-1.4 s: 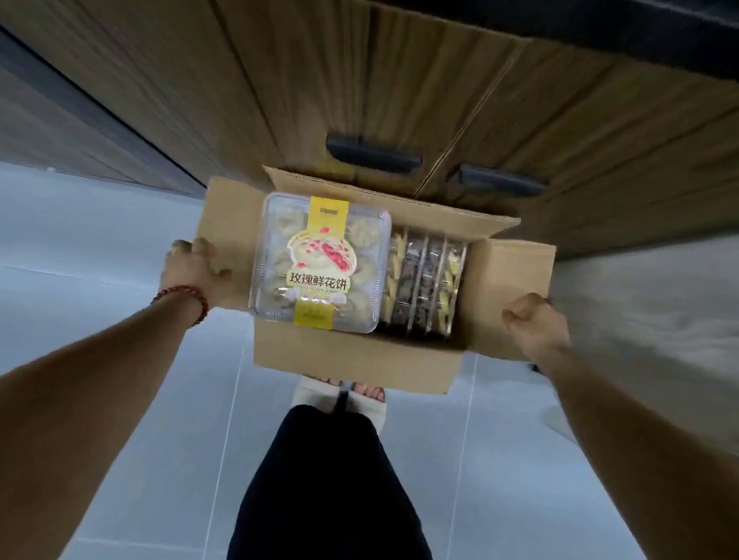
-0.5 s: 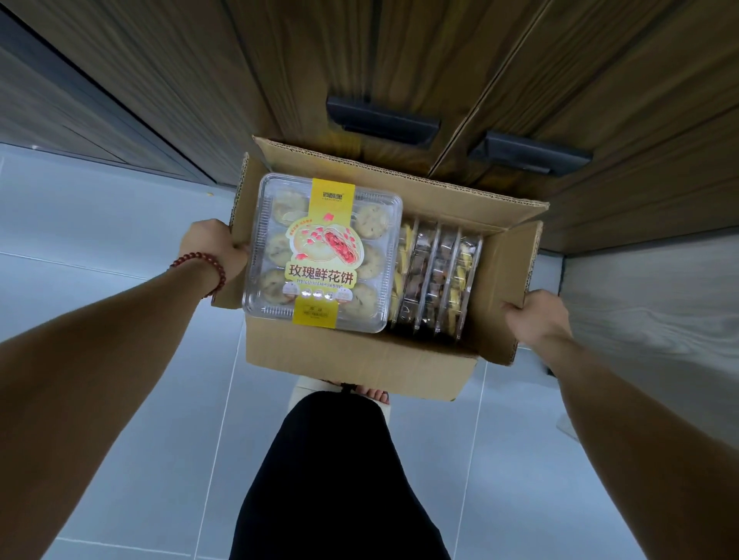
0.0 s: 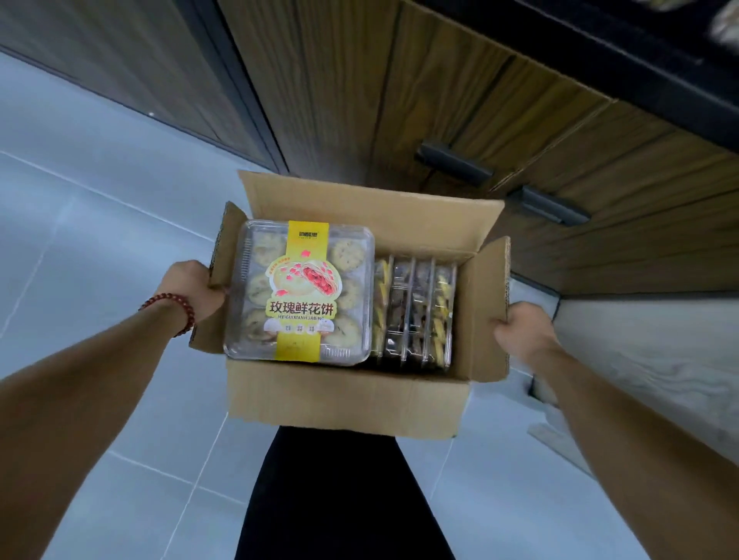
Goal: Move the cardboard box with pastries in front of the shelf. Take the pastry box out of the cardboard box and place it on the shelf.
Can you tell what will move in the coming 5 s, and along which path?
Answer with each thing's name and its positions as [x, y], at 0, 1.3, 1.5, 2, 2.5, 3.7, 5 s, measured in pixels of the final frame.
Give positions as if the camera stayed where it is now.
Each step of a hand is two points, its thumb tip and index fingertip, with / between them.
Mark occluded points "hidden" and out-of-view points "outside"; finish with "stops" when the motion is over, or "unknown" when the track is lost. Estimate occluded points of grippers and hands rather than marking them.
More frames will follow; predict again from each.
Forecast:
open cardboard box: [352, 309] hidden hidden hidden hidden outside outside
yellow-label clear pastry box: [303, 293] [303, 293] [303, 293] [303, 293] [303, 293] [303, 293] outside
right hand: [496, 323]/[507, 337] outside outside unknown

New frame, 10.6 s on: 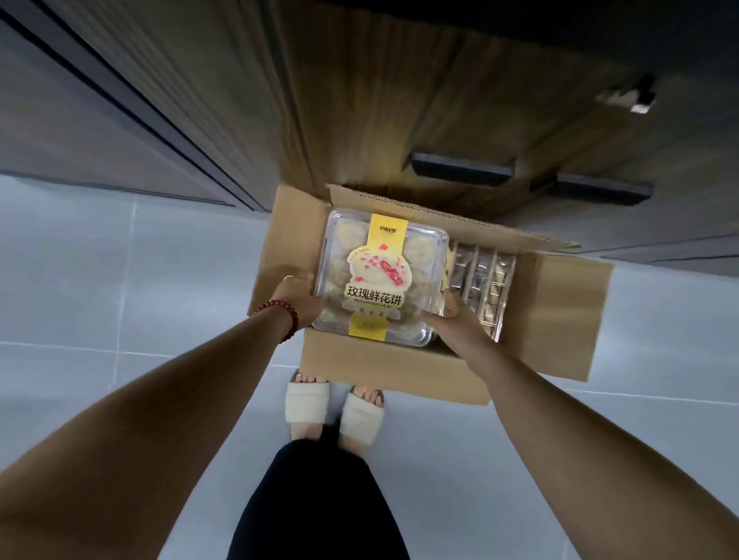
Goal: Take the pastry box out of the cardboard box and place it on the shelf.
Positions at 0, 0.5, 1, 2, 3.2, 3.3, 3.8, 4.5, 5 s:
yellow-label clear pastry box: [379, 277] [374, 286] [374, 294] hidden hidden hidden hidden hidden hidden
left hand: [325, 299]/[313, 290] [308, 312]/[310, 300] [279, 319]/[263, 314] unknown
right hand: [418, 309]/[437, 291] [415, 307]/[429, 298] [465, 308]/[470, 314] unknown

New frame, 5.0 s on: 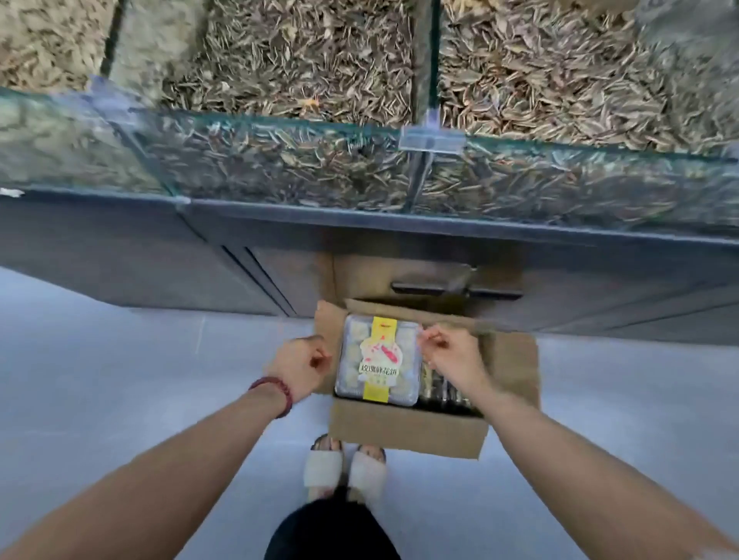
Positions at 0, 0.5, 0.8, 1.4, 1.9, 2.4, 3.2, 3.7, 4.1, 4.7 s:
yellow-label clear pastry box: [379, 359] [379, 359] [377, 358] [373, 373] [381, 359] [444, 134] hidden hidden outside outside
left hand: [323, 360]/[328, 365] [329, 370]/[330, 374] [343, 381]/[340, 379] [333, 373]/[329, 378] [327, 354]/[324, 353] [268, 176]/[249, 176] unknown
right hand: [424, 346]/[416, 344] [415, 376]/[417, 371] [399, 374]/[411, 365] [415, 386]/[414, 383] [437, 374]/[436, 369] [571, 203]/[589, 185] unknown

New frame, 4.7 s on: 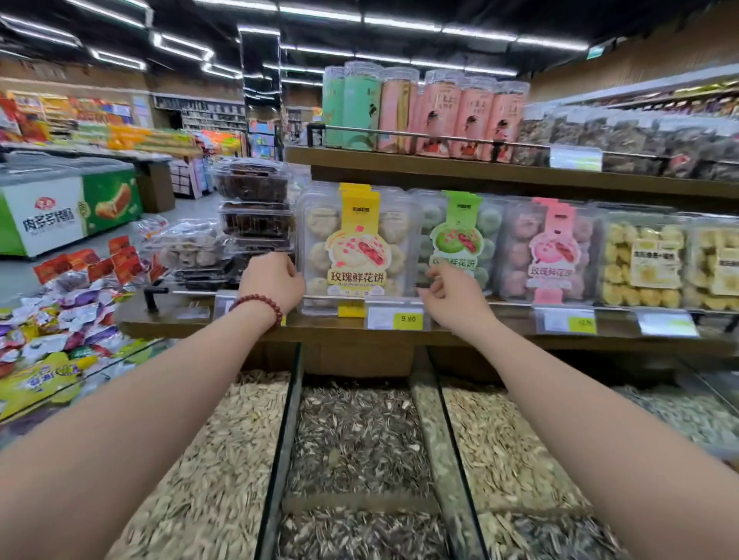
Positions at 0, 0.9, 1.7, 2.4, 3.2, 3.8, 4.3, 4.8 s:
green-label clear pastry box: outside outside outside outside outside hidden outside [551, 276]
left hand: [297, 271]/[297, 282] outside outside outside outside outside outside [496, 286]/[464, 274]
right hand: [420, 289]/[427, 274] outside outside outside outside unknown

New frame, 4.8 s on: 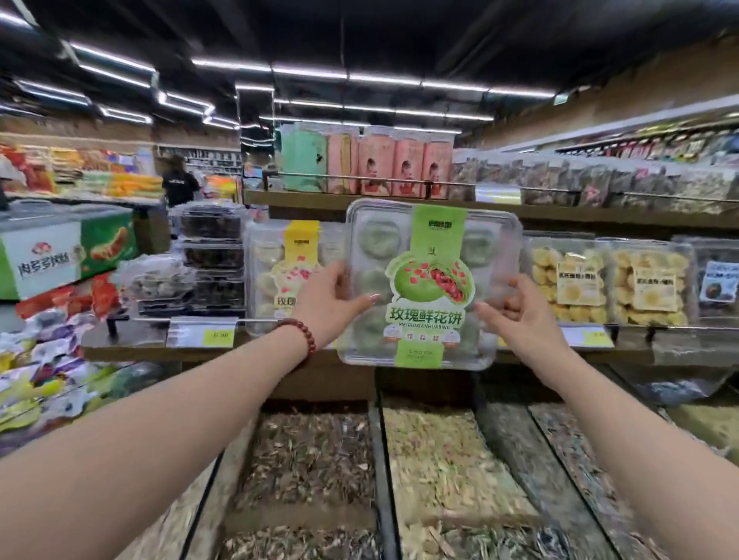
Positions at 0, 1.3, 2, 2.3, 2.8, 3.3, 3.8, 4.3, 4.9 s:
green-label clear pastry box: [428, 285] [398, 272] [401, 274] [401, 274] hidden hidden hidden hidden hidden
left hand: [381, 294]/[358, 285] [383, 297]/[375, 258] [370, 310]/[373, 306] [353, 466]/[360, 466] outside outside outside outside outside
right hand: [473, 303]/[490, 283] [394, 314]/[425, 257] [443, 328]/[449, 324] [488, 482]/[488, 485] outside outside outside outside outside

